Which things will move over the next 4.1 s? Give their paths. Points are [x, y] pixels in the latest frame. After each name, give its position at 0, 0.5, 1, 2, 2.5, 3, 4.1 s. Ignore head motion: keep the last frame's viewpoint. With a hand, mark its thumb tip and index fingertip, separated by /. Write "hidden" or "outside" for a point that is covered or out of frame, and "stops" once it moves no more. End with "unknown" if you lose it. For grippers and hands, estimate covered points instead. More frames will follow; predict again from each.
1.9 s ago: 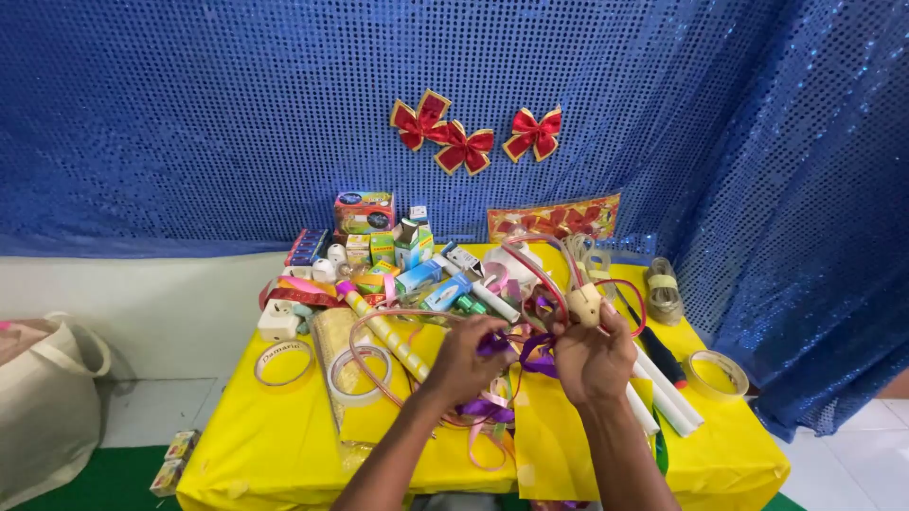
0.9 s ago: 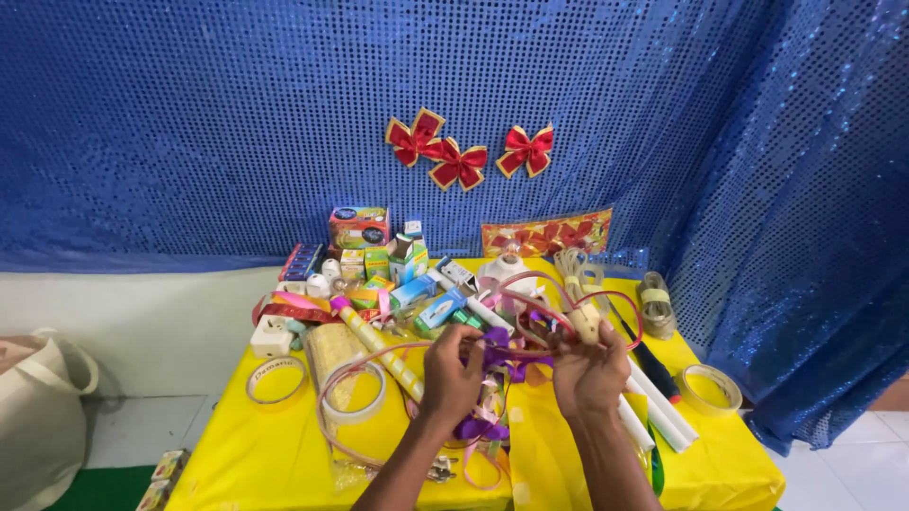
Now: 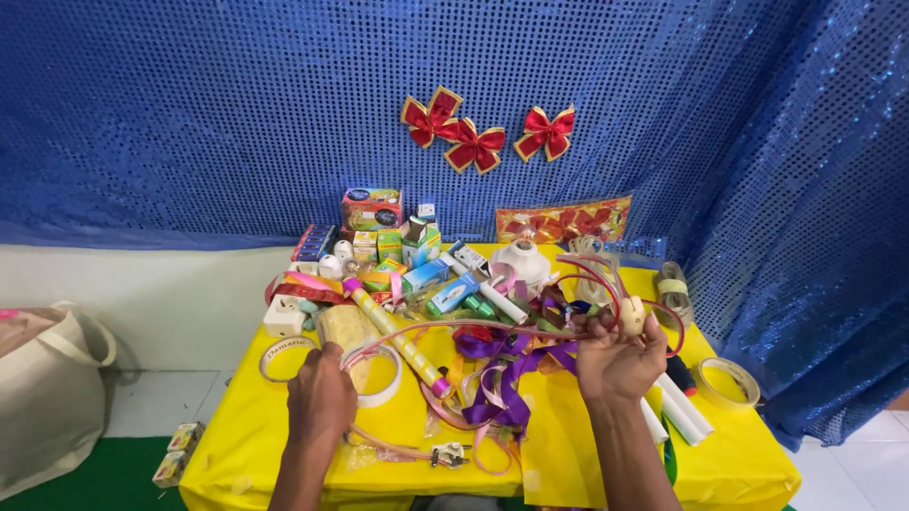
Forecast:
red electrical cord with cream plug: [631, 315] [633, 319] [636, 320] [635, 326] [633, 332] [627, 335] [642, 330]
tangled purple ribbon: [500, 375] [500, 375] [500, 375] [500, 375] [518, 376] [519, 373] [502, 369]
left hand: [341, 370]/[338, 351] [374, 306]/[376, 304] [399, 220]/[401, 210] [466, 343]/[461, 331] [532, 334]/[523, 317] [526, 280]/[532, 273] [477, 354]/[473, 341]
right hand: [649, 319]/[630, 307] [658, 317]/[632, 314] [657, 323]/[629, 318] [653, 329]/[632, 326] [657, 332]/[631, 328] [652, 336]/[621, 329] [666, 334]/[636, 325]

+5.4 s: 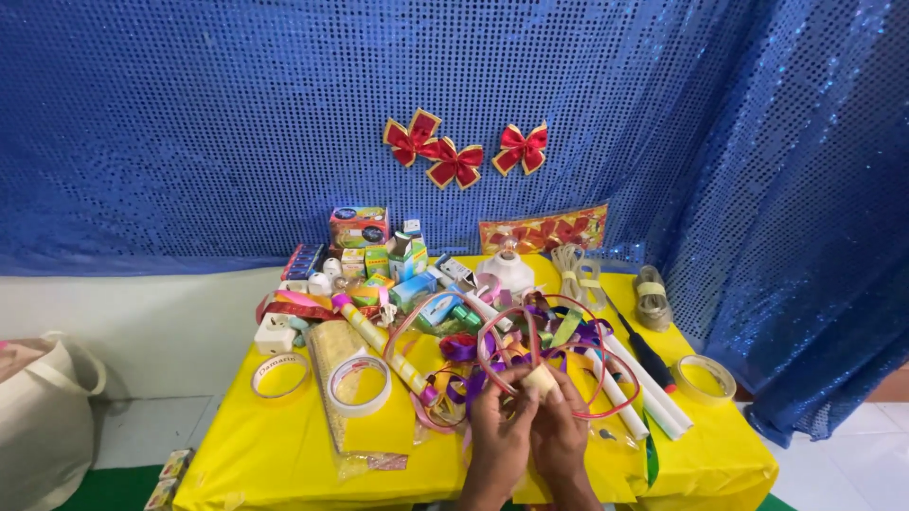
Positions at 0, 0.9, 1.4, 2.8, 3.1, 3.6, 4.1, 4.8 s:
red electrical cord with cream plug: [538, 383] [514, 341] [489, 325] [474, 323] [501, 339] [512, 314] [474, 344] [468, 370]
left hand: [539, 389]/[537, 372] [511, 348]/[504, 331] [479, 330]/[475, 317] [475, 333]/[466, 329] [502, 351]/[490, 353] [468, 366]/[453, 347] [494, 357]/[481, 307] [461, 353]/[487, 366]
right hand: [550, 391]/[539, 368] [566, 377]/[555, 385] [548, 399]/[563, 413] [540, 381]/[526, 392] [502, 367]/[505, 355] [543, 339]/[525, 342] [519, 353]/[497, 342] [528, 294]/[503, 303]

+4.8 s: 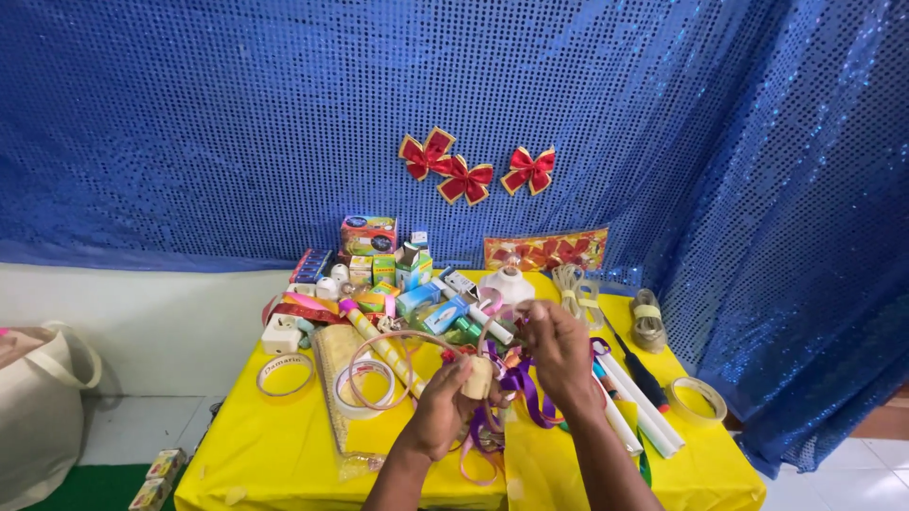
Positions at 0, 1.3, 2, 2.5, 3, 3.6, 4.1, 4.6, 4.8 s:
red electrical cord with cream plug: [476, 376] [434, 334] [465, 357] [467, 362] [471, 354] [419, 296] [419, 297] [407, 261] [384, 265]
left hand: [469, 360]/[493, 373] [447, 341]/[436, 319] [464, 364]/[466, 334] [459, 345]/[459, 332] [468, 356]/[462, 340] [411, 302]/[397, 283] [413, 294]/[410, 296] [382, 265]/[390, 255] [356, 272]/[370, 255]
right hand: [537, 306]/[512, 313] [569, 301]/[579, 273] [467, 356]/[463, 340] [475, 371]/[478, 371] [485, 365]/[487, 363] [514, 350]/[510, 351] [510, 390]/[501, 375] [533, 409]/[519, 387] [599, 391]/[544, 397]

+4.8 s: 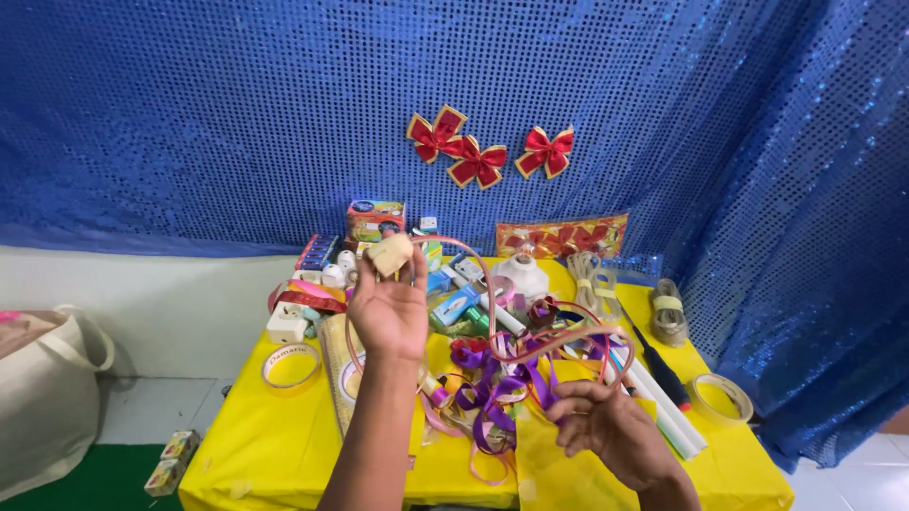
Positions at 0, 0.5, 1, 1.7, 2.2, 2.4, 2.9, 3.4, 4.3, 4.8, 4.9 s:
red electrical cord with cream plug: [389, 254] [368, 276] [367, 288] [367, 299] [408, 311] [447, 334] [506, 403] [496, 402] [515, 427] [456, 398] [458, 400]
left hand: [359, 261]/[374, 243] [347, 278]/[363, 256] [348, 296]/[358, 273] [343, 305]/[358, 286] [379, 317]/[391, 299] [421, 336]/[423, 313] [484, 389]/[496, 385] [501, 410]/[488, 378] [505, 425]/[503, 409] [435, 394]/[445, 386] [438, 394]/[447, 382]
right hand: [615, 390]/[557, 393] [616, 352]/[597, 368] [601, 379]/[608, 385] [639, 324]/[645, 320] [594, 297]/[595, 284] [561, 333]/[565, 323] [529, 397]/[520, 387] [566, 410]/[559, 401] [543, 438]/[543, 435] [565, 430]/[576, 439] [561, 432]/[568, 436]

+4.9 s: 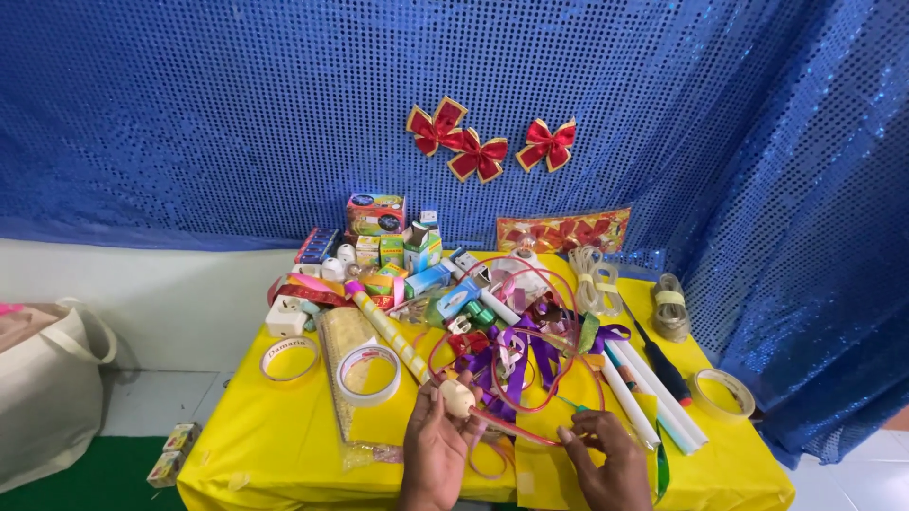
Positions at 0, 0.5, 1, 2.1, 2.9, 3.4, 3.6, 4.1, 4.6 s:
red electrical cord with cream plug: [457, 399] [470, 390] [454, 343] [453, 396] [467, 435] [468, 442] stops
left hand: [437, 393]/[446, 381] [453, 381]/[459, 368] [435, 329]/[455, 317] [446, 401]/[438, 378] [411, 397]/[415, 362] [421, 410]/[436, 379] [431, 417]/[441, 381] [441, 422]/[444, 385] [437, 427]/[438, 389]
right hand: [562, 431]/[569, 436] [527, 443]/[523, 440] [542, 445]/[556, 471] [460, 432]/[479, 382] [467, 461]/[480, 422] [466, 469]/[487, 434] [468, 464]/[487, 423] [471, 469]/[492, 425] [468, 469]/[489, 439]

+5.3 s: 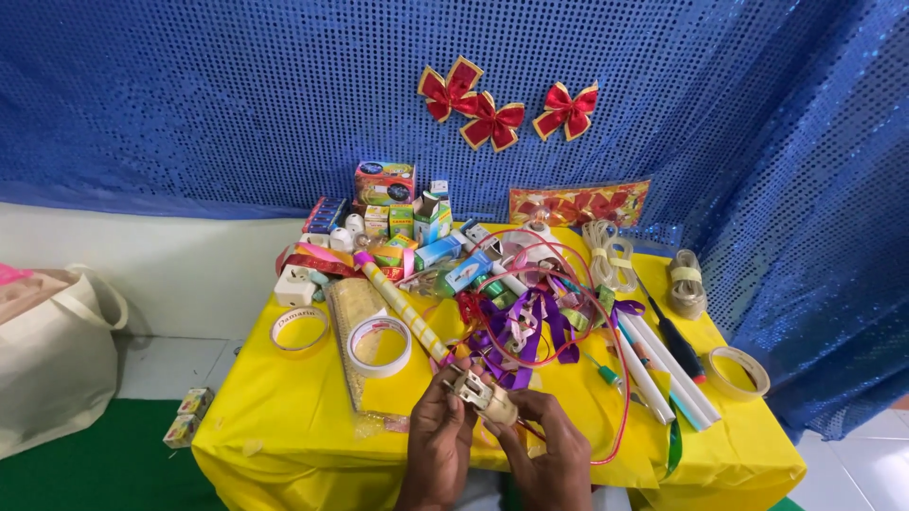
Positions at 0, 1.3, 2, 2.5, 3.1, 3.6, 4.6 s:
red electrical cord with cream plug: [496, 406] [496, 415] [492, 410] [491, 410] [490, 414] [486, 416] [416, 362]
left hand: [461, 395]/[467, 359] [475, 398]/[455, 392] [473, 404]/[463, 373] [473, 407]/[467, 378] [473, 412]/[470, 384] [455, 415]/[472, 387] [399, 375]/[406, 343]
right hand: [491, 425]/[512, 400] [508, 416]/[504, 400] [486, 432]/[506, 403] [487, 433]/[504, 402] [486, 436]/[500, 405] [484, 440]/[500, 409] [557, 417]/[561, 400]

